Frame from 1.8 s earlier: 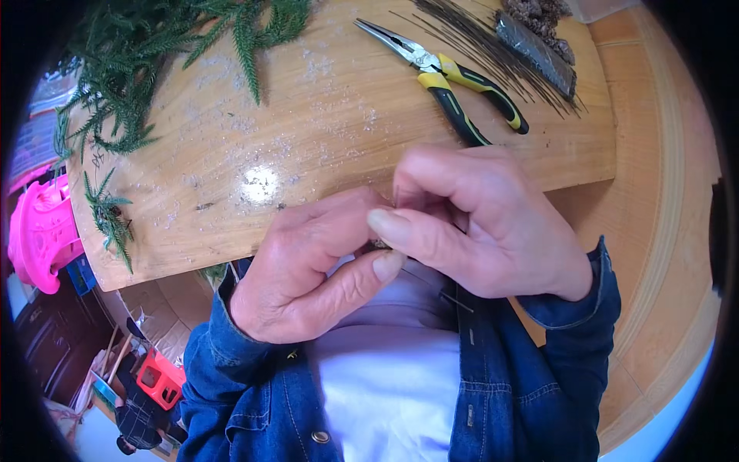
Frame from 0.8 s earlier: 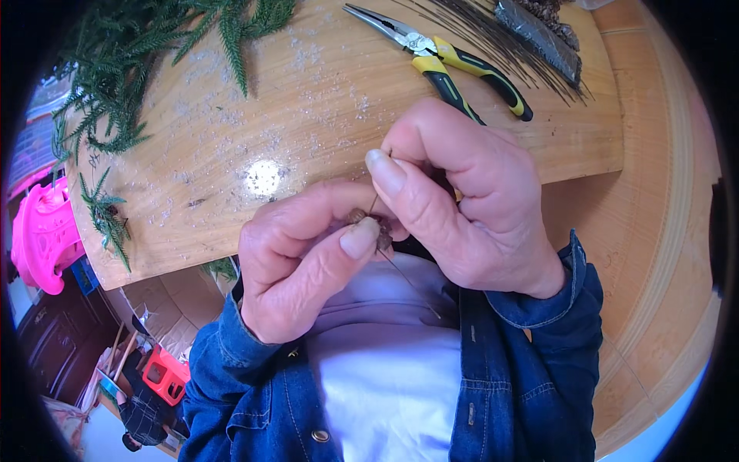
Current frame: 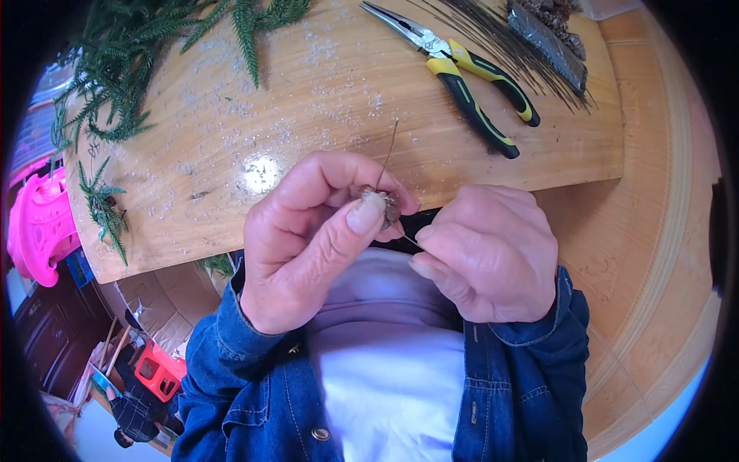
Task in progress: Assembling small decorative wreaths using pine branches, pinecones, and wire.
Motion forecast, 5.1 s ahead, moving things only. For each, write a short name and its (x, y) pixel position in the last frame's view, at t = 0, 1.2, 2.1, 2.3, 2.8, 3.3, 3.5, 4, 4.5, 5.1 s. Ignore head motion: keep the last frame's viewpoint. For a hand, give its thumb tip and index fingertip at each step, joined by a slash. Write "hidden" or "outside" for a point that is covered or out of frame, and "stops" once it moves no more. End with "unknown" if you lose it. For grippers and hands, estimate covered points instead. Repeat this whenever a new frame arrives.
small brown pinecone: (380, 208) (392, 247) (390, 249) (390, 246) (370, 267) (355, 264) (356, 263) (359, 276) (362, 300) (379, 280)
thin brown wire piece: (383, 191) (427, 258) (420, 234) (412, 221) (394, 247) (389, 234) hidden hidden hidden (400, 277)
left hand: (364, 208)/(384, 184) (404, 275)/(408, 229) (392, 262)/(401, 234) (390, 259)/(403, 238) (368, 278)/(393, 268) (350, 272)/(383, 258) (356, 266)/(390, 253) (361, 292)/(388, 276) (357, 310)/(386, 288) (382, 293)/(389, 266)
right hand: (411, 259)/(429, 240) (402, 222)/(423, 229) (423, 223)/(433, 225) (417, 246)/(435, 247) (393, 299)/(417, 276) (381, 286)/(379, 277) (390, 284)/(373, 282) (400, 290)/(385, 275) (406, 305)/(392, 298) (409, 283)/(433, 284)

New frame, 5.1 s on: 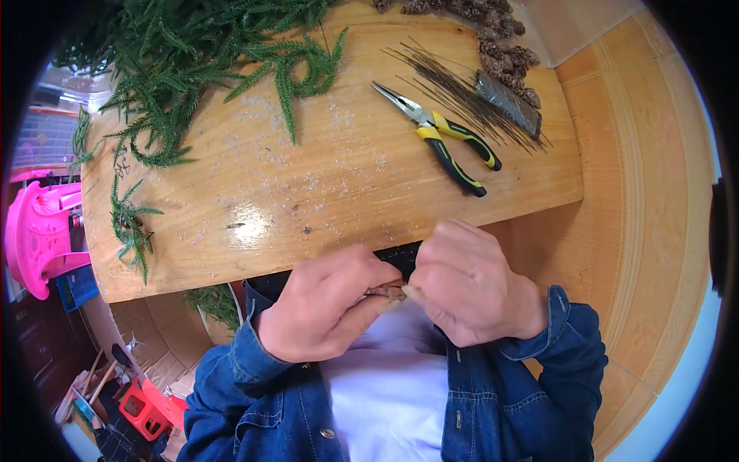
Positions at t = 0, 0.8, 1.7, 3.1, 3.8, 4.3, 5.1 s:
small brown pinecone: (388, 292) (378, 243) (356, 231) (431, 217) (429, 179) (405, 165) (412, 167)
thin brown wire piece: (404, 288) (396, 230) (377, 209) (444, 198) (442, 151) (415, 131) (432, 139)
small pine branch wreath: (299, 67) (299, 67) (299, 67) (310, 64) (298, 102) (335, 152) (340, 148)
left hand: (390, 303)/(396, 280) (374, 256)/(373, 230) (354, 244)/(356, 218) (300, 102)/(307, 83) (251, 69)/(269, 68) (275, 97)/(318, 100) (304, 159)/(300, 123)
right hand: (412, 292)/(430, 289) (427, 245)/(436, 253) (452, 162)/(471, 161) (428, 229)/(419, 198) (424, 203)/(417, 164) (412, 184)/(384, 147) (413, 177)/(398, 148)

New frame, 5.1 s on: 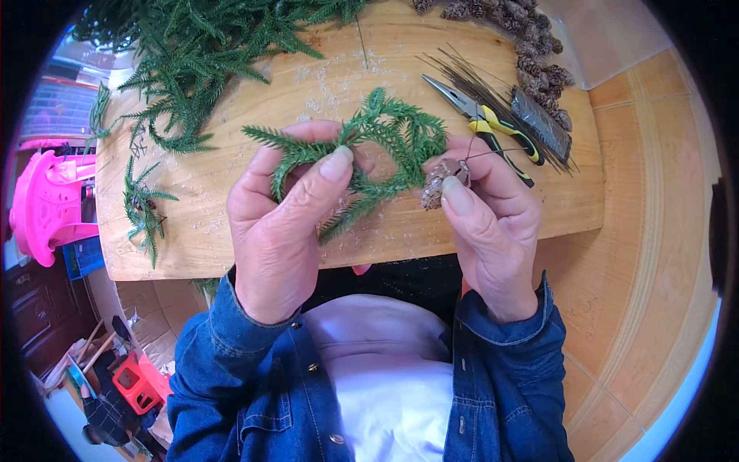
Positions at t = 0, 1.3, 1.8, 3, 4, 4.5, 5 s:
small brown pinecone: (445, 182) (400, 236) (400, 229) (397, 221) (399, 235) (393, 237) (404, 248)
thin brown wire piece: (468, 156) (390, 216) (395, 213) (366, 182) (365, 185) (362, 196) (382, 204)
small pine branch wreath: (372, 152) (346, 186) (356, 194) (351, 204) (362, 215) (364, 224) (363, 237)
left hand: (334, 161)/(332, 122) (318, 199)/(320, 174) (322, 211)/(325, 186) (338, 217)/(345, 203) (372, 222)/(370, 184) (374, 225)/(367, 204) (386, 229)/(383, 209)
right hand: (445, 193)/(432, 160) (396, 254)/(396, 215) (395, 248)/(402, 213) (389, 236)/(396, 181) (396, 253)/(397, 196) (386, 258)/(393, 196) (414, 212)/(417, 194)

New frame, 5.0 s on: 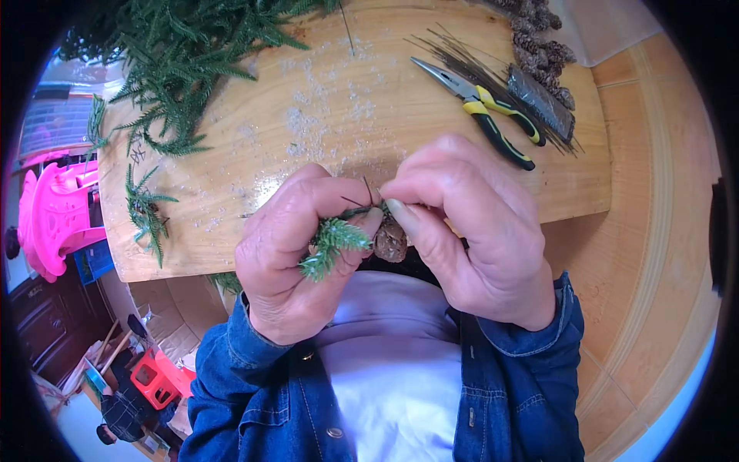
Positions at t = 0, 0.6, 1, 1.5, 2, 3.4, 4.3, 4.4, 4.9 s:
small brown pinecone: (390, 240) (402, 220) (395, 244) (382, 256) (385, 246) (361, 269) (393, 227) (391, 234) (389, 275)
thin brown wire piece: (365, 196) (386, 167) (390, 178) hidden hidden (378, 214) (392, 197) (389, 201) hidden
small pine branch wreath: (341, 234) (357, 198) (360, 200) (348, 207) (338, 215) (338, 233) (345, 219) (345, 221) (359, 237)
left hand: (372, 221)/(366, 202) (388, 205)/(387, 182) (393, 198)/(391, 189) (389, 219)/(400, 189) (380, 224)/(384, 196) (365, 245)/(371, 229) (388, 217)/(400, 193) (389, 222)/(401, 199) (398, 249)/(411, 236)
right hand: (399, 203)/(399, 185) (400, 179)/(424, 159) (407, 194)/(426, 175) (405, 214)/(410, 196) (404, 213)/(399, 192) (416, 223)/(401, 211) (423, 197)/(431, 211) (422, 206)/(419, 218) (447, 237)/(431, 222)

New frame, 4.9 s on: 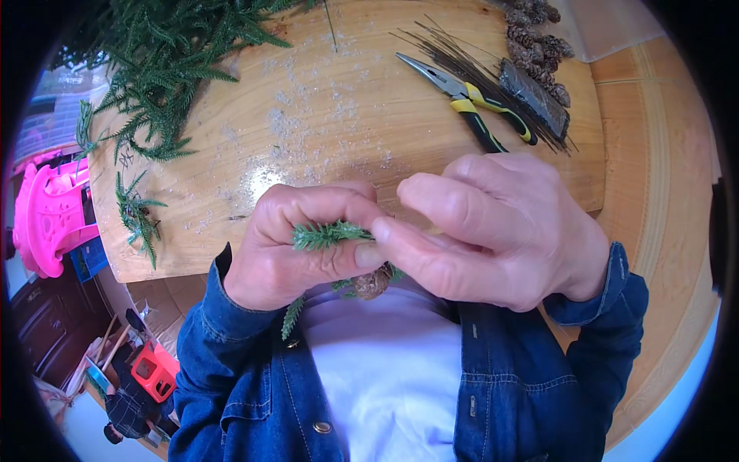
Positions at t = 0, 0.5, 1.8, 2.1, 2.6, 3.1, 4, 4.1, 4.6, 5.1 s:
small brown pinecone: (371, 282) (377, 289) hidden (366, 275) hidden hidden (347, 220) (343, 223) (328, 220) (333, 219)
thin brown wire piece: hidden hidden (393, 220) (395, 223) (397, 227) (399, 231) (345, 159) (342, 160) (329, 156) (327, 152)
small pine branch wreath: (341, 245) (355, 251) (353, 251) (342, 241) (360, 262) (368, 264) (305, 194) (303, 194) (289, 195) (292, 194)
yellow and black needle-nose pliers: (466, 97) (466, 97) (466, 97) (466, 97) (466, 97) (466, 97) (472, 102) (471, 108) (475, 145) (437, 203)
left hand: (380, 257)/(393, 243) (392, 265)/(401, 253) (361, 243)/(370, 221) (366, 260)/(373, 236) (355, 249)/(373, 224) (364, 253)/(381, 232) (332, 175)/(335, 147) (331, 179)/(334, 155) (315, 171)/(318, 160) (307, 166)/(317, 155)
right hand: (430, 243)/(411, 233) (428, 241)/(441, 245) (403, 232)/(425, 240) (414, 236)/(430, 220) (402, 245)/(424, 250) (419, 244)/(434, 231) (502, 164)/(512, 124) (509, 167)/(511, 128) (501, 192)/(492, 168) (456, 268)/(452, 235)

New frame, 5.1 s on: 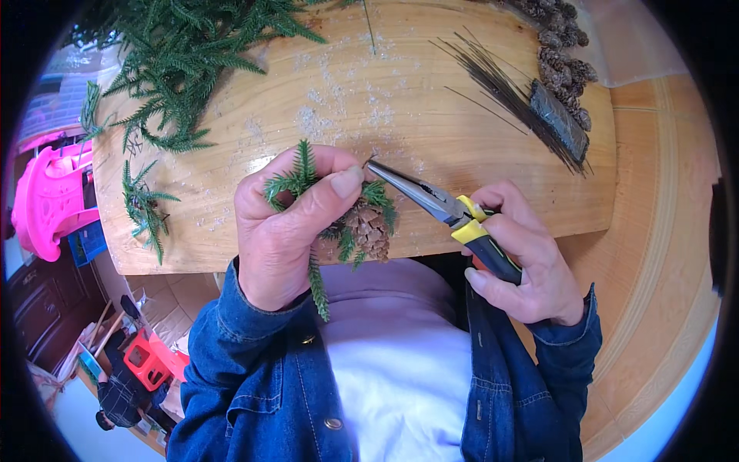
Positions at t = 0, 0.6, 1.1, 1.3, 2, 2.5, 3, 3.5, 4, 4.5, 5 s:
small brown pinecone: (369, 231) (373, 232) (381, 231) (379, 227) (370, 238) (373, 242) (376, 238) (375, 238) (380, 268) (382, 254) (387, 258)
small pine branch wreath: (327, 202) (331, 202) (339, 199) (338, 197) (329, 205) (333, 204) (336, 204) (331, 207) (338, 220) stops
yellow and black needle-nose pliers: (464, 218) (465, 215) (466, 213) (460, 206) (472, 209) (451, 213) (446, 212) (442, 217) (468, 244) stops
left hand: (347, 175)/(355, 163) (353, 176)/(357, 168) (360, 174)/(367, 166) (355, 171)/(362, 160) (347, 180)/(350, 169) (350, 182)/(357, 174) (349, 182)/(356, 174) (351, 189)/(352, 175) (344, 210)/(353, 195) (356, 204)/(353, 189) (357, 209)/(357, 192)
right hand: (477, 281)/(475, 250) (483, 277)/(476, 248) (482, 268)/(476, 245) (477, 252)/(477, 227) (483, 259)/(481, 233) (470, 248)/(472, 233) (463, 261)/(469, 235) (466, 259)/(470, 240) (494, 326)/(478, 278) (495, 314)/(480, 274) (497, 316)/(483, 279)

